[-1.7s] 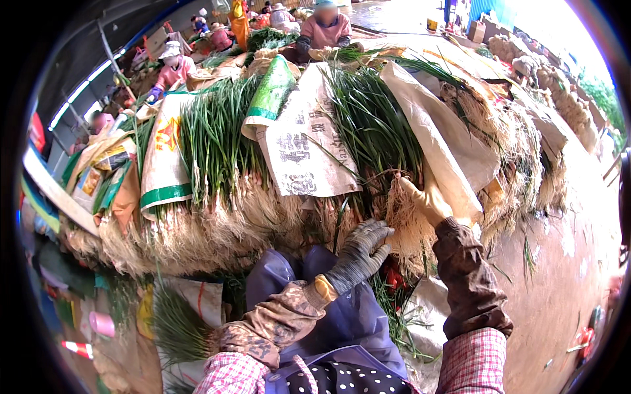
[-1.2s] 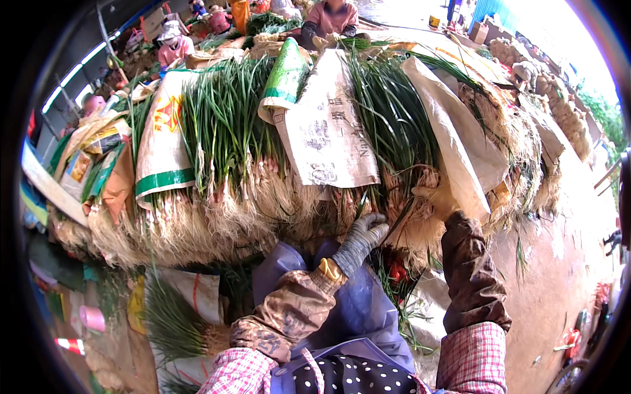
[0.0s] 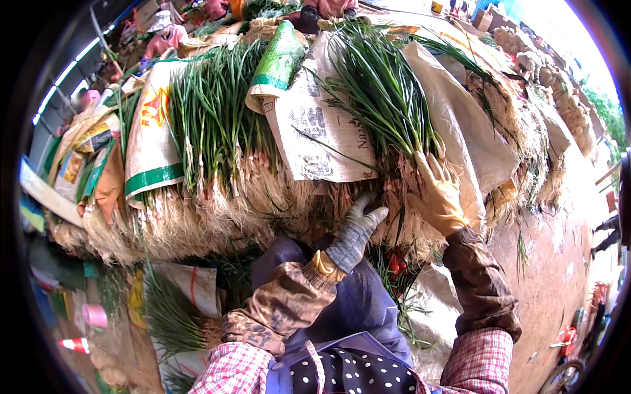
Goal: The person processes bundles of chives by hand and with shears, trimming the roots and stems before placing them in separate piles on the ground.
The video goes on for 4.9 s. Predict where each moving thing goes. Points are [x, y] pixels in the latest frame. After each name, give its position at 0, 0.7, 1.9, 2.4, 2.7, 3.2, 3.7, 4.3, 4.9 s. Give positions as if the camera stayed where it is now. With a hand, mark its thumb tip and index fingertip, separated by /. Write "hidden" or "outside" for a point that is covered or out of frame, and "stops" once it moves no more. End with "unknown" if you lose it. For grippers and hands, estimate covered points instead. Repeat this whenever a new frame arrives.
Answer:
bunch of green chives with roots: hidden [394, 185] [365, 192] [359, 189] [366, 196] [363, 187] [373, 194] [353, 184] [363, 194]
left hand: [384, 209]/[380, 193] [389, 220]/[393, 211] [378, 227]/[388, 222] [378, 226]/[383, 219] [385, 239]/[387, 242] [374, 223]/[381, 217] [387, 240]/[384, 250] [374, 223]/[377, 221] [385, 232]/[379, 244]
right hand: [416, 191]/[424, 151] [403, 221]/[410, 220] [414, 209]/[418, 210] [402, 155]/[412, 154] [384, 218]/[385, 218] [408, 157]/[420, 151] [395, 227]/[396, 228] [422, 150]/[431, 150] [401, 211]/[394, 213]

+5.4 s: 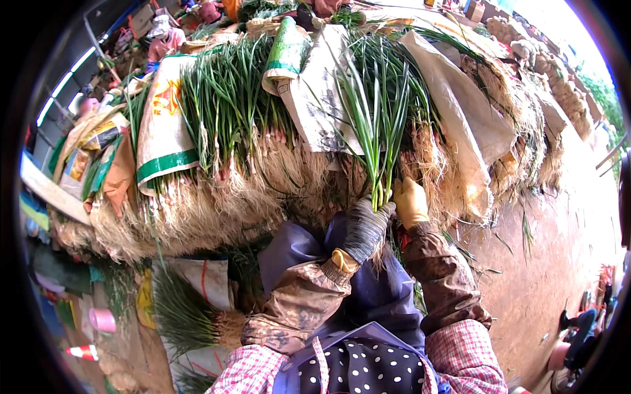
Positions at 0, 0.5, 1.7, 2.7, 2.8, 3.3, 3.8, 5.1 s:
bunch of green chives with roots: [379, 163] [377, 167] [374, 167] [386, 165] [385, 164] [359, 155] [365, 160] [358, 165]
left hand: [393, 203]/[390, 202] [396, 204]/[400, 208] [397, 205]/[396, 213] [401, 210]/[400, 210] [396, 209]/[398, 204] [389, 194]/[388, 183] [391, 195]/[395, 194] [387, 202]/[391, 204]
right hand: [396, 183]/[402, 189] [408, 184]/[389, 202] [395, 229]/[402, 224] [397, 180]/[394, 183] [398, 201]/[398, 199] [415, 117]/[425, 119] [393, 186]/[396, 184] [397, 207]/[407, 208]

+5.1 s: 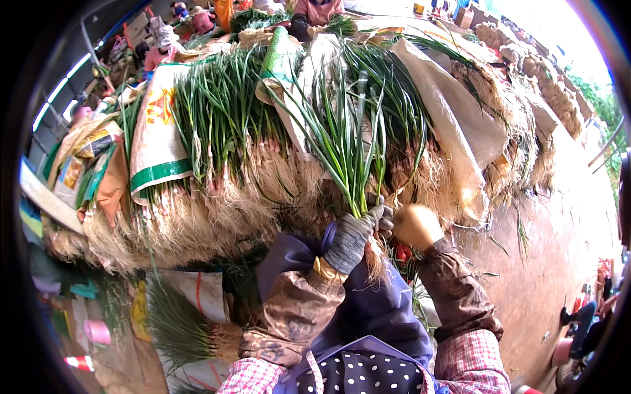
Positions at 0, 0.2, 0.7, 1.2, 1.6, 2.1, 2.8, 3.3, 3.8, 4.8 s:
bunch of green chives with roots: [353, 172] [363, 170] [370, 174] [342, 169] [356, 173] [355, 174] [335, 177] [330, 175] [347, 169] [350, 174]
left hand: [383, 209]/[387, 211] [381, 211]/[386, 207] [391, 213]/[386, 215] [374, 205]/[376, 202] [378, 212]/[380, 219] [381, 210]/[378, 217] [369, 205]/[367, 205] [361, 206]/[365, 209] [379, 211]/[379, 199] [377, 214]/[375, 210]
right hand: [393, 214]/[403, 215] [416, 153]/[427, 160] [396, 201]/[393, 208] [404, 165]/[415, 170] [381, 237]/[384, 233] [377, 178]/[368, 176] [387, 221]/[389, 219] [365, 210]/[358, 210] [401, 171]/[412, 176] [388, 193]/[377, 198]

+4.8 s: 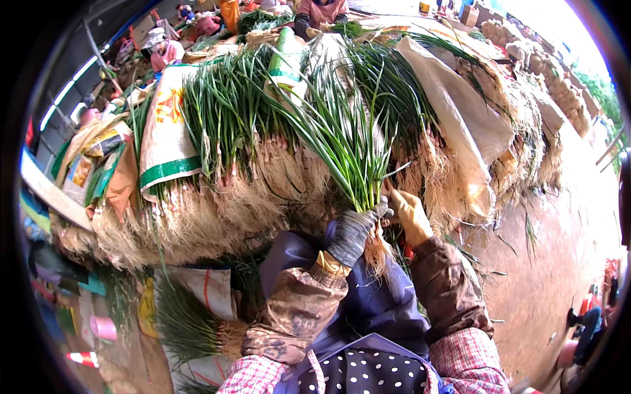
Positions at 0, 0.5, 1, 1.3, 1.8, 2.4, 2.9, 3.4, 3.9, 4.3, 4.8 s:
bunch of green chives with roots: [358, 170] [358, 172] [358, 170] [377, 172] [349, 167] [373, 171] [378, 171] [365, 169] [374, 166] [367, 169] [371, 178]
left hand: [384, 210]/[383, 206] [388, 208]/[383, 206] [386, 210]/[381, 216] [394, 216]/[391, 224] [383, 207]/[386, 194] [399, 211]/[401, 219] [402, 212]/[403, 217] [394, 212]/[394, 211] [400, 204]/[403, 198] [401, 208]/[404, 201] [405, 208]/[404, 208]
right hand: [395, 189]/[384, 194] [395, 208]/[395, 204] [392, 199]/[391, 200] [397, 201]/[399, 199] [426, 158]/[436, 163] [416, 192]/[402, 211] [403, 185]/[391, 187] [403, 232]/[405, 231] [424, 166]/[432, 174] [468, 173]/[472, 168] [438, 210]/[434, 206]

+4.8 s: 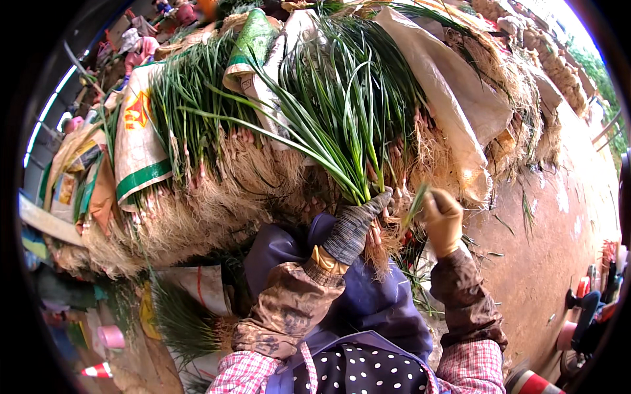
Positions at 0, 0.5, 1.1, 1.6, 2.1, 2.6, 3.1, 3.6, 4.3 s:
left hand: [389, 197]/[387, 197] [384, 204]/[389, 203] [379, 203]/[379, 209] [381, 199]/[377, 187] [379, 201]/[378, 193] [381, 201]/[376, 211] [377, 201]/[372, 203] [382, 201]/[380, 190] [371, 207]/[370, 207]
right hand: [426, 197]/[421, 192] [384, 174]/[365, 184] [394, 179]/[389, 178] [397, 193]/[406, 192] [387, 213]/[392, 212] [383, 183]/[373, 183] [384, 193]/[390, 198] [413, 184]/[422, 182] [376, 191]/[372, 190]

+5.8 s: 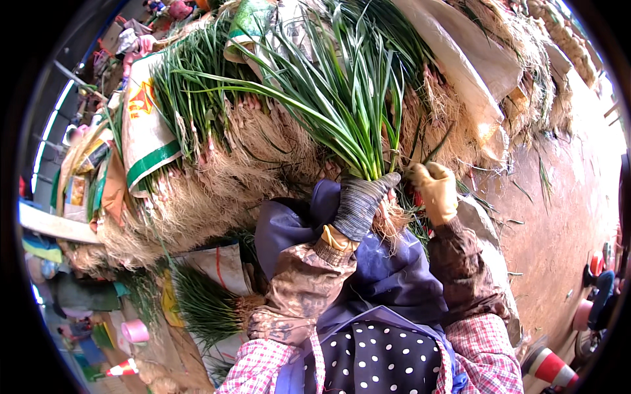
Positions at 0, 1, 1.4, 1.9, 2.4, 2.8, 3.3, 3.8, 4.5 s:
bunch of green chives with roots: [359, 138] [328, 130] [340, 125] [344, 128] [342, 122] [351, 128] [347, 120] [341, 125] [341, 126]
left hand: [395, 174]/[392, 188] [379, 165]/[377, 147] [383, 164]/[386, 165] [389, 167]/[388, 175] [390, 164]/[385, 154] [393, 168]/[391, 177] [389, 168]/[383, 172] [386, 163]/[384, 153] [384, 172]/[377, 175]
right hand: [418, 165]/[416, 173] [399, 123]/[404, 113] [388, 117]/[394, 116] [412, 135]/[420, 141] [422, 90]/[431, 90] [407, 149]/[396, 154] [395, 186]/[398, 181] [406, 129]/[418, 135] [391, 175]/[395, 171]

